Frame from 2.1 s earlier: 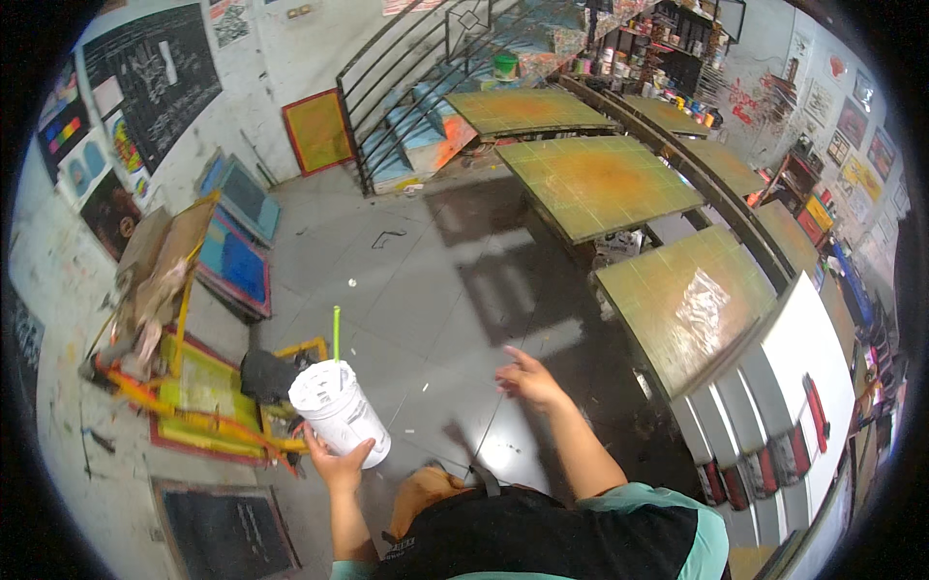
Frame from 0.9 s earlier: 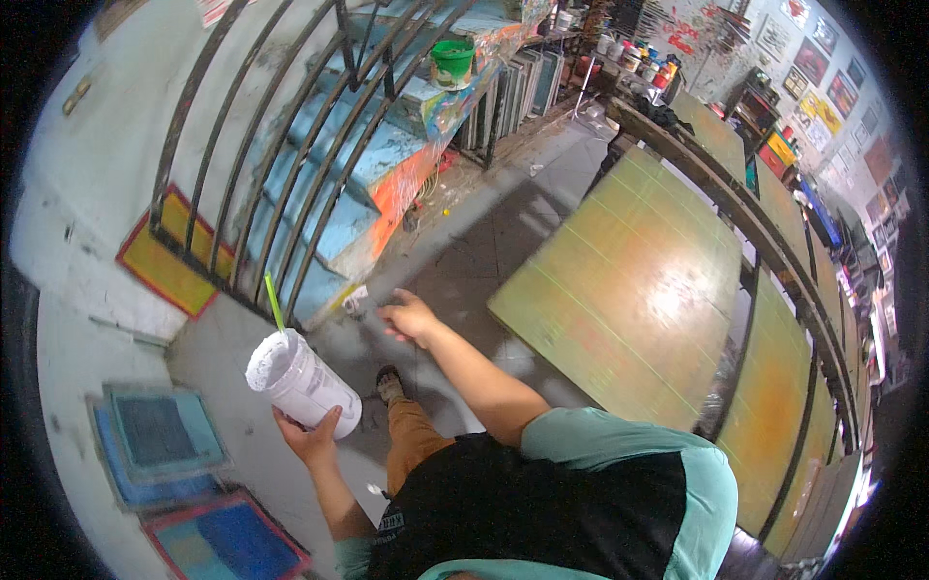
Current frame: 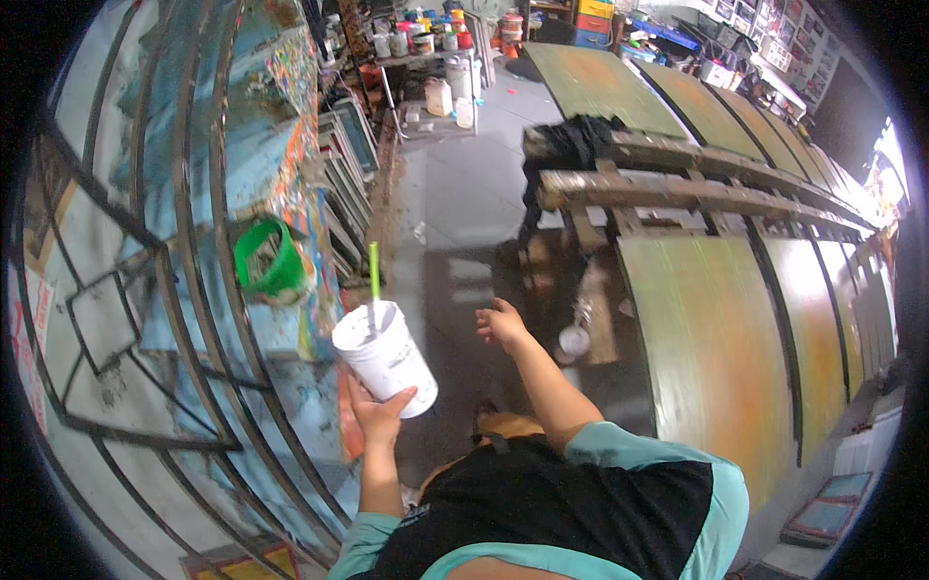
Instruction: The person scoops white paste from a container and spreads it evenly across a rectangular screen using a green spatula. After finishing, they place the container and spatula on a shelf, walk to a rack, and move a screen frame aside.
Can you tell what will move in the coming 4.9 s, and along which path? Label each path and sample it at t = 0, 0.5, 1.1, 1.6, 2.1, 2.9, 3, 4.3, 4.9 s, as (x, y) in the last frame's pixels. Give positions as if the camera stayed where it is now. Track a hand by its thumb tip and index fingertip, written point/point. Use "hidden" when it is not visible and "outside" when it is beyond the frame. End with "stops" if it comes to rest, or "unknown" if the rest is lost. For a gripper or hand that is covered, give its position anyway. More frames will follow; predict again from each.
white paste container with green spatula: (385, 358) (367, 160) (411, 64) (442, 28) (472, 9) (468, 19) (467, 21) (458, 27) (458, 27)
left hand: (414, 390)/(367, 356) (388, 188)/(358, 174) (422, 82)/(408, 76) (449, 42)/(437, 42) (476, 22)/(464, 22) (445, 5)/(426, 15) (442, 5)/(424, 15) (427, 25)/(422, 31) (393, 53)/(390, 63)
right hand: (478, 313)/(495, 299) (423, 189)/(440, 189) (440, 81)/(455, 78) (452, 43)/(461, 36) (479, 22)/(485, 20) (471, 31)/(477, 26) (469, 32)/(476, 27) (491, 48)/(493, 41) (478, 22)/(482, 17)

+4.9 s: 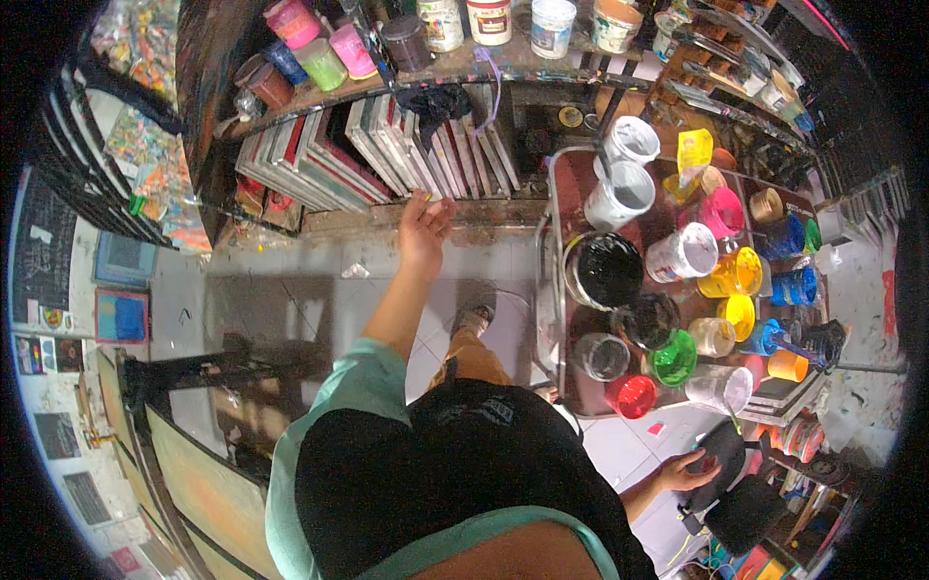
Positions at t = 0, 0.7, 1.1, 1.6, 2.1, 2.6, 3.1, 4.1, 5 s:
black rag: (433, 109) (433, 109) (425, 108) (454, 236) (441, 243) (468, 210) (463, 204) (431, 101) (461, 125)
left hand: (412, 194)/(432, 191) (427, 138)/(426, 120) (417, 129)/(417, 126) (426, 173)/(433, 168) (438, 197)/(441, 193) (408, 174)/(431, 177) (363, 174)/(432, 179) (348, 194)/(381, 196) (435, 248)/(435, 252)
right hand: (706, 450)/(720, 462) (677, 406)/(704, 413) (671, 396)/(699, 398) (428, 173)/(434, 164) (446, 190)/(451, 196) (462, 172)/(463, 176) (437, 168)/(442, 164) (428, 92)/(419, 81) (551, 299)/(557, 286)

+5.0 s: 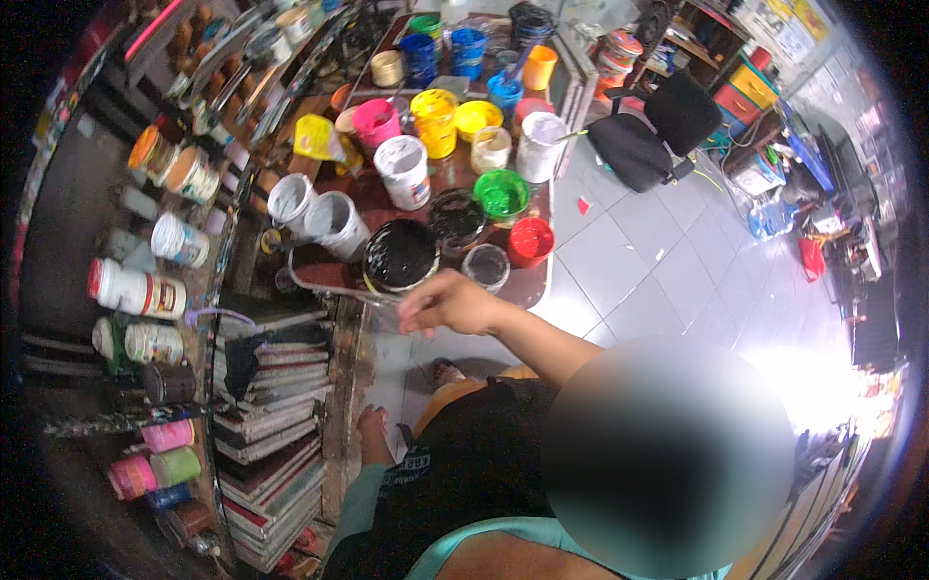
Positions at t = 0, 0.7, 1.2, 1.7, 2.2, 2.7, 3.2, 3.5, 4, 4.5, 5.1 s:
left hand: (367, 406)/(372, 407) (526, 336)/(518, 347) (592, 266)/(586, 272) (575, 186)/(570, 193) (564, 166)/(565, 176) (573, 142)/(570, 148) (633, 224)/(630, 222) (657, 215)/(655, 222) (708, 282)/(708, 283) (740, 297)/(732, 294) (695, 379)/(697, 373)
right hand: (412, 322)/(401, 314) (727, 319)/(720, 319) (739, 288)/(733, 289) (709, 151)/(705, 154) (659, 84)/(656, 86) (643, 60)/(640, 64) (604, 58)/(600, 61) (614, 77)/(610, 81) (674, 180)/(667, 184) (705, 299)/(698, 304) (670, 385)/(659, 390)

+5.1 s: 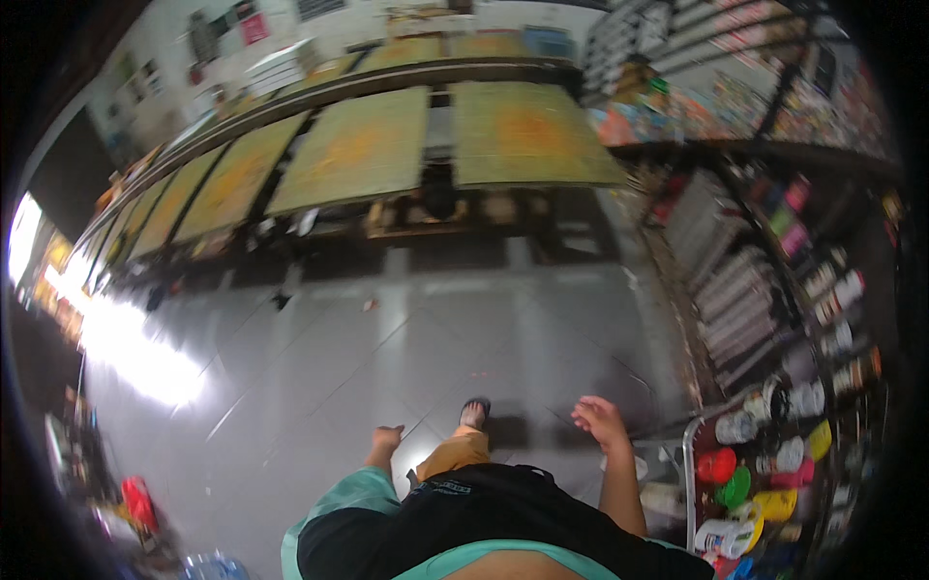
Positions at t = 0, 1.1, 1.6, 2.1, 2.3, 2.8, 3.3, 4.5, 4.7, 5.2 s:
left hand: (403, 425)/(393, 432) (566, 287)/(570, 289) (574, 258)/(571, 272) (583, 192)/(578, 199) (579, 191)/(578, 191) (544, 149)/(540, 156) (521, 100)/(521, 107) (456, 94)/(460, 99) (428, 95)/(431, 100) (386, 95)/(391, 99)
right hand: (578, 407)/(578, 402) (732, 289)/(731, 294) (672, 178)/(669, 178) (645, 153)/(647, 157) (628, 143)/(630, 147) (600, 116)/(601, 118) (605, 122)/(606, 127) (472, 69)/(474, 70) (460, 72)/(463, 72) (389, 70)/(391, 72)

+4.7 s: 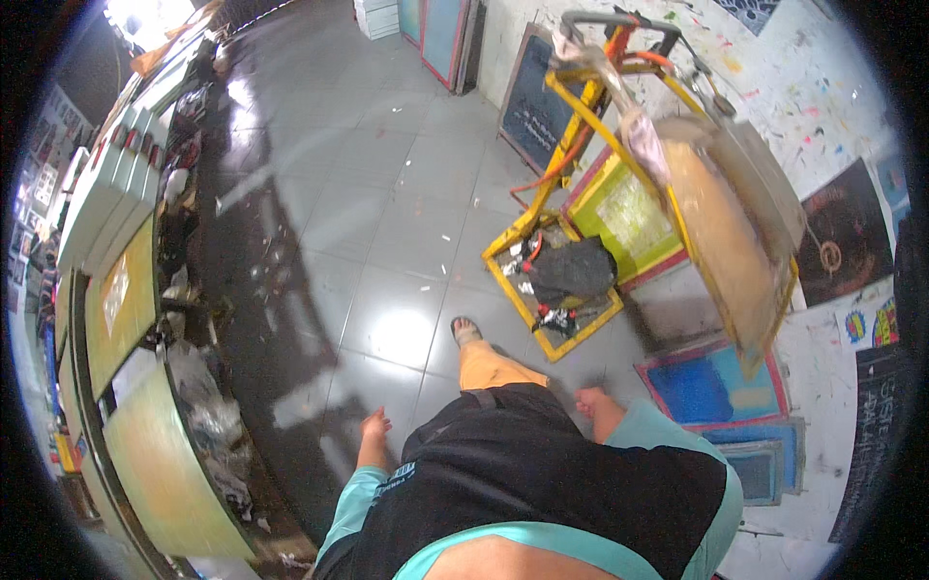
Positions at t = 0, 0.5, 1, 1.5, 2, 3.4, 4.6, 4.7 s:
metal screen frame with dark mesh: (543, 104) (543, 104) (543, 104) (543, 104) (548, 97) (505, 108) outside outside
left hand: (381, 408)/(382, 415) (338, 306)/(344, 318) (326, 169)/(326, 180) (377, 92)/(373, 105) (372, 103)/(371, 115) (387, 114)/(384, 121) outside outside
right hand: (570, 393)/(572, 397) (478, 204)/(482, 207) (498, 183)/(503, 184) (576, 56)/(587, 52) (578, 58)/(583, 57) (527, 70)/(535, 76) outside outside

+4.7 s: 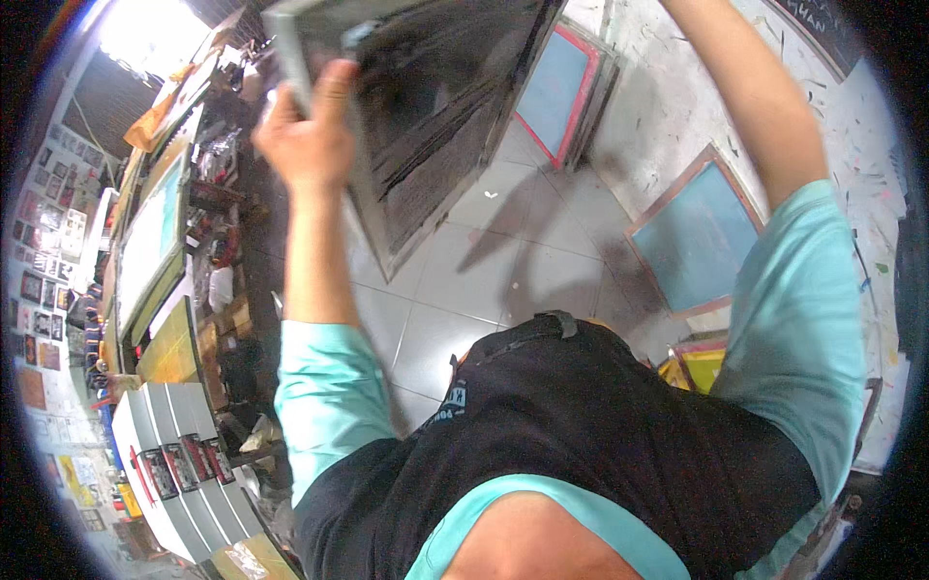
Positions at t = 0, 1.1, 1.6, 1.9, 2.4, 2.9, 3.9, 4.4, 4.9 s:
metal screen frame with dark mesh: (421, 101) (383, 187) (309, 194) (303, 192) (340, 199) (398, 229) (498, 162) (535, 174) (542, 230)
left hand: (346, 60)/(329, 73) (233, 120)/(243, 125) (162, 138)/(169, 146) (133, 188)/(145, 189) (228, 162)/(231, 166) (313, 147)/(307, 151) (502, 179)/(476, 175) (526, 198)/(509, 178) (443, 138)/(437, 138)
right hand: outside (588, 51)/(579, 57) (662, 173)/(650, 181) (665, 233)/(656, 241) (617, 181)/(609, 183) (588, 175)/(578, 176) (443, 66)/(450, 82) (540, 106)/(569, 133) (670, 224)/(706, 248)

